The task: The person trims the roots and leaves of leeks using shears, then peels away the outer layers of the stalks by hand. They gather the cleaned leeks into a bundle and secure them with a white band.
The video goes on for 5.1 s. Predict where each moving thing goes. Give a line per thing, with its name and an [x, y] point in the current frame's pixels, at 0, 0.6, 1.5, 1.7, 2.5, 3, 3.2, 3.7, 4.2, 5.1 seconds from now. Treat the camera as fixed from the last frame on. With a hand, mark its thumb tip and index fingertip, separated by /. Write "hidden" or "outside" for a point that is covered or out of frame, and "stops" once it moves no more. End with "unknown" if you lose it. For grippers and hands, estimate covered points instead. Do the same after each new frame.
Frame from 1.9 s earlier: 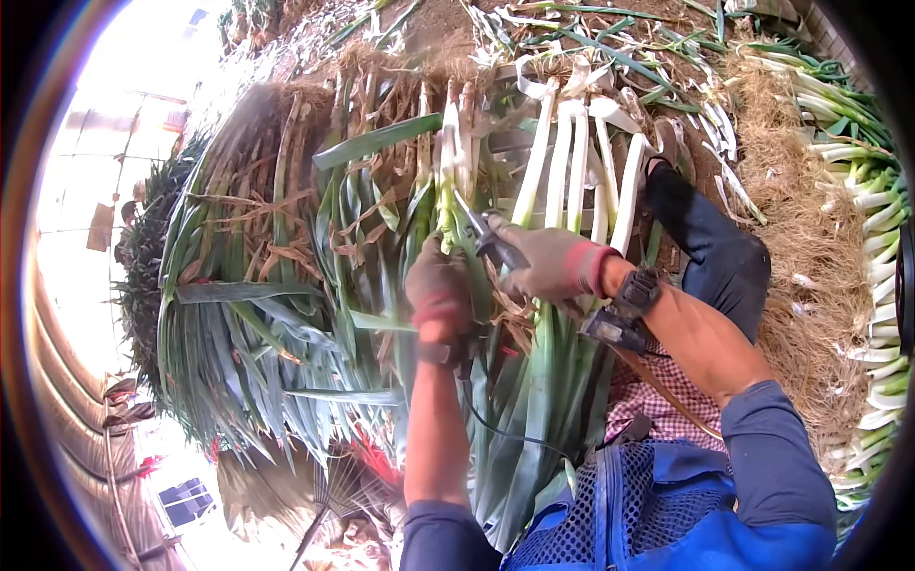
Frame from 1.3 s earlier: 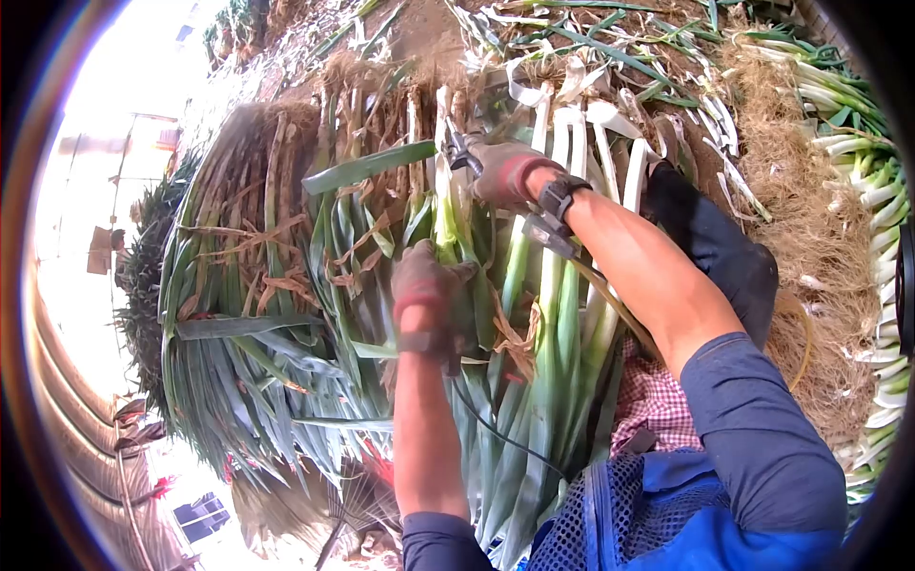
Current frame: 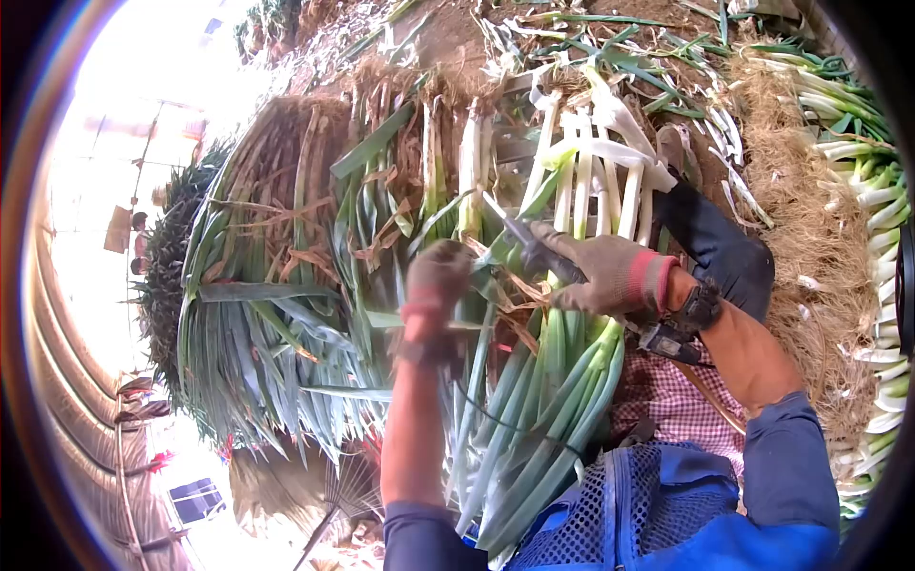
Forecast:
dark trimming tool with metal tip and hose: [533, 248] [457, 221] [479, 237] [534, 267] [543, 274] [540, 300] [530, 281] [518, 223] [497, 162] [539, 234]
long leek with white stalk: [432, 211] [425, 212] [438, 262] [443, 272] [519, 273] stops
long leek with white stalk: [469, 226] [469, 226] [469, 226] [469, 226] [467, 242] [473, 231] [473, 231] [470, 220] [470, 211] [483, 266]
left hand: [477, 251]/[475, 254] [425, 226]/[408, 214] [443, 292]/[440, 284] [450, 298]/[449, 284] [487, 244]/[459, 257] [459, 229]/[463, 235] [438, 186]/[448, 181] [471, 233]/[458, 231] [481, 253]/[459, 240] [486, 310]/[480, 284]
right hand: [556, 298]/[542, 216] [475, 258]/[468, 208] [505, 273]/[490, 219] [573, 320]/[547, 248] [565, 323]/[547, 248] [572, 335]/[546, 271] [561, 321]/[540, 267] [536, 257]/[529, 201] [508, 187]/[511, 146] [555, 291]/[551, 216]

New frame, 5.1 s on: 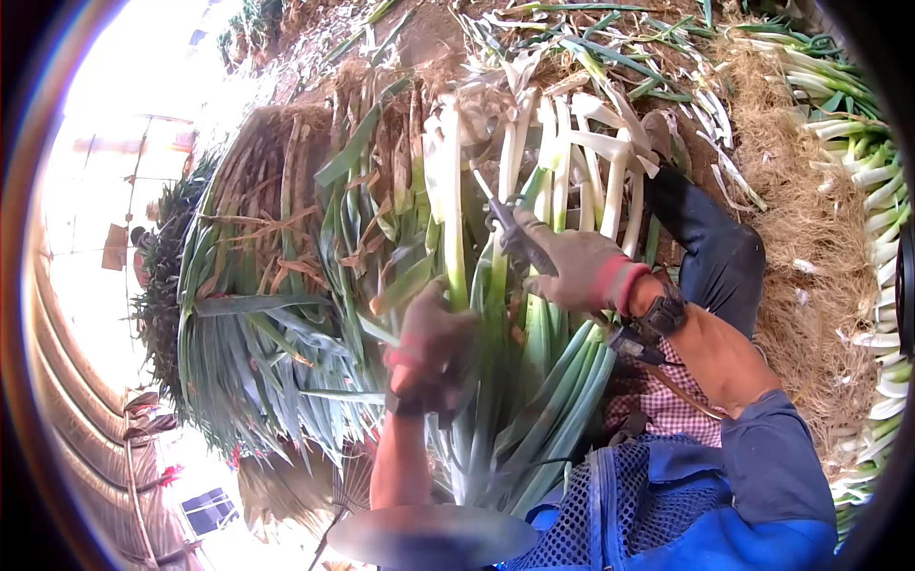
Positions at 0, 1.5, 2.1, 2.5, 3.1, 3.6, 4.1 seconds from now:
dark trimming tool with metal tip and hose: [515, 234] [541, 212] [530, 219] [536, 222] [527, 220] [537, 196] [483, 195]
long leek with white stalk: [456, 271] [492, 239] [481, 196] [481, 196] [481, 196] [481, 196] hidden
long leek with white stalk: hidden hidden [450, 194] [449, 189] [449, 179] [452, 211] [475, 227]
loose green leek leaf: hidden [456, 201] [475, 176] [450, 154] [495, 51] stops
left hand: [468, 311]/[462, 286] [514, 254]/[501, 261] [499, 224]/[491, 218] [415, 84]/[431, 102] [472, 208]/[473, 217] [366, 66]/[389, 69] [465, 235]/[465, 237]
right hand: [533, 290]/[527, 214] [561, 249]/[549, 183] [550, 257]/[538, 196] [559, 265]/[543, 200] [548, 253]/[537, 197] [552, 245]/[544, 183] [497, 225]/[491, 178]

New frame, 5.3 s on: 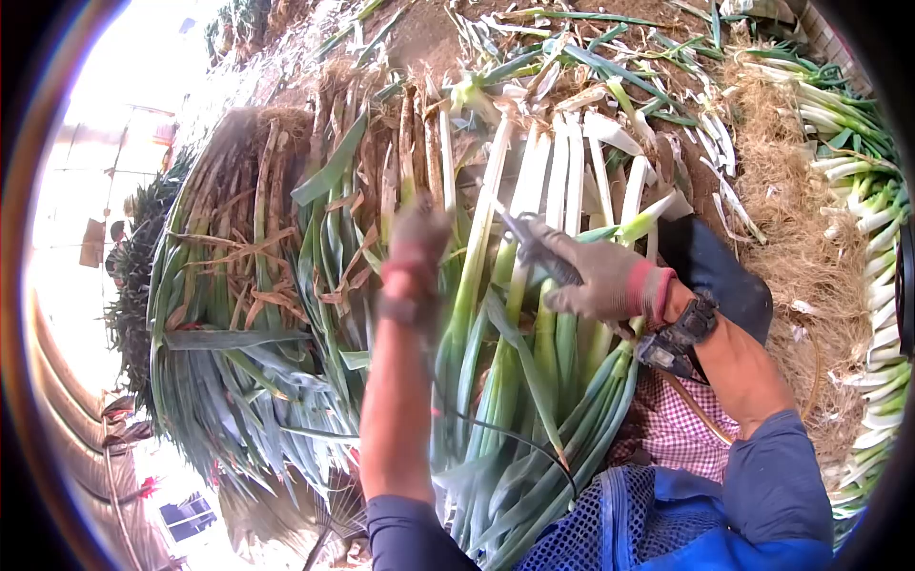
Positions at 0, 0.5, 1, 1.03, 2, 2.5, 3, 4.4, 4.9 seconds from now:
dark trimming tool with metal tip and hose: [536, 251] [492, 289] [453, 190] [451, 187] [510, 251] [453, 262] [421, 170] [464, 306] [444, 289]
slender leek with white stalk: [450, 217] [483, 247] [462, 238] [462, 238] [493, 259] [472, 252] [472, 252] hidden hidden
long leek with white stalk: hidden [413, 221] [413, 221] [413, 221] [413, 221] [412, 233] [412, 206] [480, 297] [475, 269]
left hand: [446, 201]/[437, 204] [490, 279]/[493, 275] [453, 257]/[439, 245] [453, 256]/[438, 244] [497, 279]/[489, 269] [419, 261]/[420, 255] [420, 231]/[399, 213] [456, 329]/[459, 319] [410, 302]/[408, 293]
right hand: [550, 291]/[547, 219] [521, 320]/[504, 258] [479, 214]/[464, 171] [476, 206]/[462, 167] [532, 300]/[515, 227] [476, 303]/[462, 238] [437, 189]/[438, 157] [493, 344]/[473, 278] [476, 321]/[460, 272]

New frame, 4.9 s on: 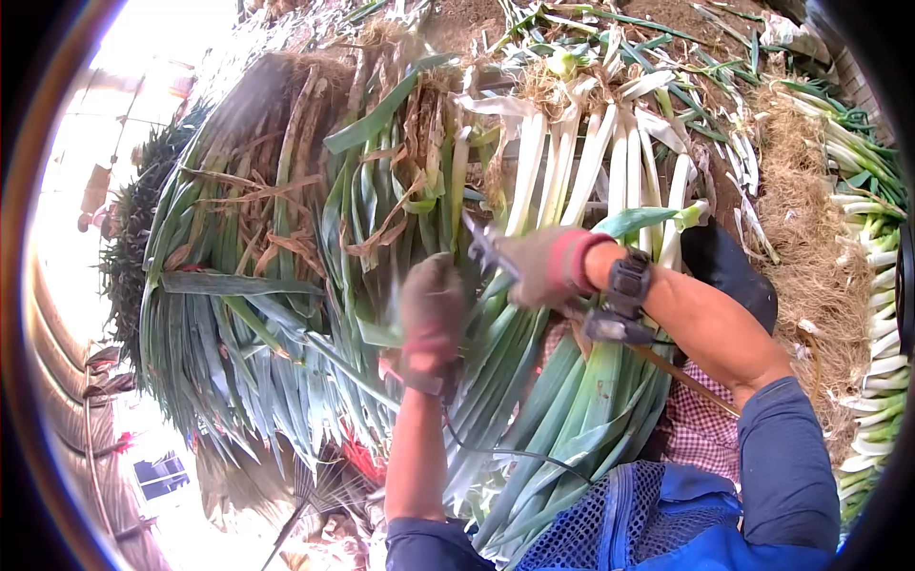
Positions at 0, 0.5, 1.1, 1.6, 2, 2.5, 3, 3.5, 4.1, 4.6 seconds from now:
dark trimming tool with metal tip and hose: [490, 251] [491, 137] [555, 257] [571, 280] [549, 335] [518, 218] [557, 243] [551, 239] [554, 238] [559, 239]
long leek with white stalk: [456, 217] [454, 196] [466, 216] [474, 251] [464, 260] [467, 273] [487, 274] [512, 239] [523, 217] [523, 217]
handful of stripped leek leaves: hidden hidden hidden hidden hidden hidden hidden [478, 197] [479, 187] [488, 123]
left hand: [447, 263]/[444, 254] [462, 230]/[450, 209] [463, 256]/[449, 257] [471, 288]/[450, 286] [449, 303]/[442, 306] [460, 304]/[450, 304] [473, 307]/[464, 310] [505, 242]/[492, 250] [481, 214]/[478, 214] [459, 142]/[460, 138]
right hand: [523, 288]/[507, 237] [505, 163]/[507, 140] [578, 301]/[557, 228] [599, 334]/[575, 244] [584, 377]/[549, 295] [541, 263]/[532, 197] [572, 287]/[569, 219] [566, 284]/[563, 215] [577, 284]/[566, 218] [578, 281]/[566, 219]

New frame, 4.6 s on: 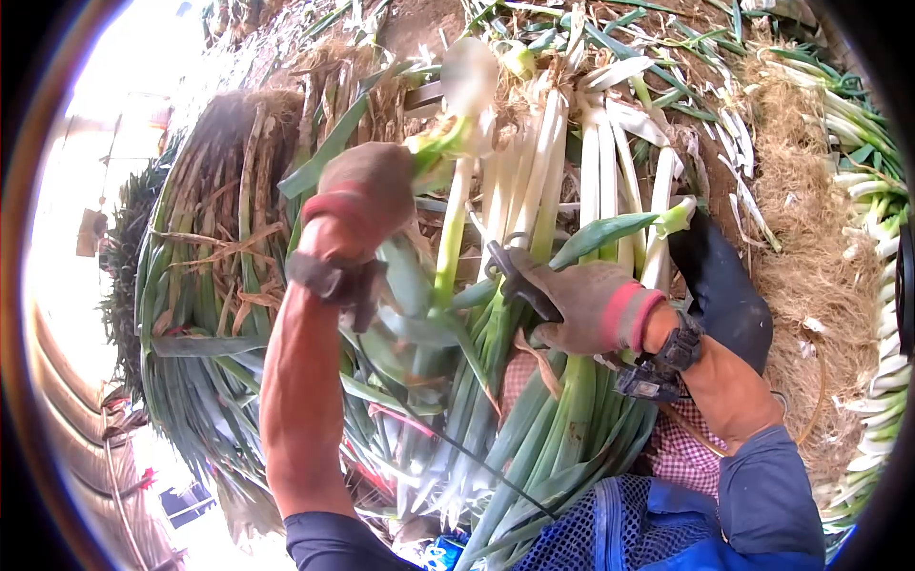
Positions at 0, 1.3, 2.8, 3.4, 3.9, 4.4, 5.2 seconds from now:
dark trimming tool with metal tip and hose: [518, 284] [505, 309] hidden hidden hidden hidden hidden
bundle of peeled leeks: [550, 264] [550, 264] [550, 264] [550, 264] [556, 299] [541, 299] [518, 275]
handful of stripped leek leaves: [429, 154] [374, 25] [436, 71] stops
left hand: [395, 186]/[398, 179] [354, 48]/outside [511, 247]/[452, 207] [511, 255]/[455, 221] [506, 259]/[460, 223] [513, 256]/[466, 224] [495, 212]/[492, 218]
right hand: [539, 332]/[526, 256] [545, 355]/[511, 277] [653, 239]/[646, 208] [700, 157]/[699, 166] [676, 221]/[668, 218] [621, 248]/[639, 234] [558, 252]/[540, 247]

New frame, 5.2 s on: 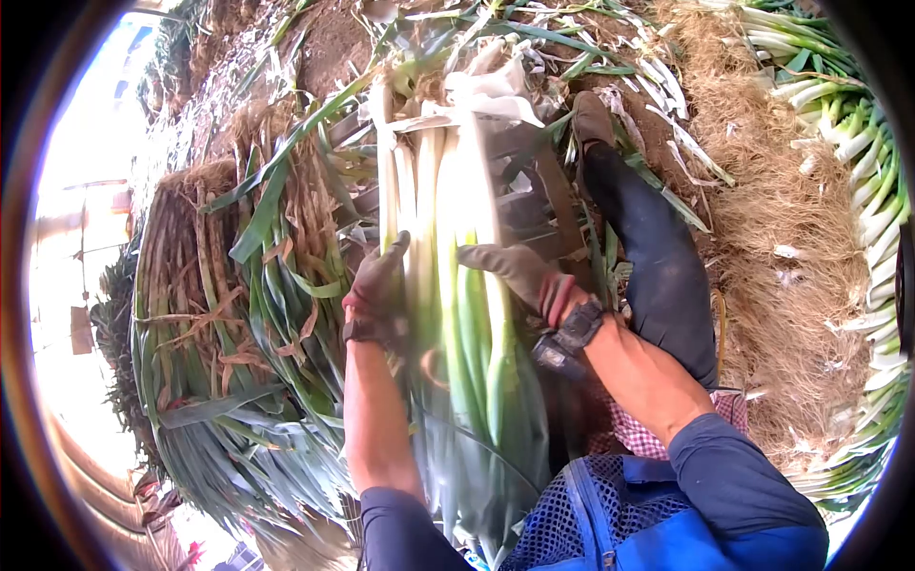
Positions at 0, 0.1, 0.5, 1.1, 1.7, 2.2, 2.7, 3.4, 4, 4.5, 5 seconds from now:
bundle of peeled leeks: [452, 283] [445, 287] [451, 288] [343, 329] [435, 478] [510, 447] [543, 462] [552, 480] [543, 486] [533, 479] [542, 483]
clump of leek skins and leaves: hidden hidden hidden hidden hidden [378, 275] [453, 298] [491, 260] [465, 195] [427, 50] hidden
left hand: [407, 232]/[412, 236] [405, 236]/[411, 236] [420, 244]/[425, 246] [280, 306]/[289, 283] [459, 570]/[431, 532] [510, 493]/[451, 467] [497, 491]/[477, 466] [496, 486]/[488, 460] [485, 491]/[476, 466] [474, 492]/[466, 471] [485, 482]/[478, 460]
right hand: [464, 256]/[453, 253] [450, 260]/[435, 256] [460, 230]/[434, 235] [392, 336]/[362, 315] [494, 566]/[453, 527] [517, 539]/[530, 437] [493, 329]/[470, 246] [528, 319]/[523, 242] [503, 213]/[502, 187] [465, 12]/outside [252, 104]/[230, 70]

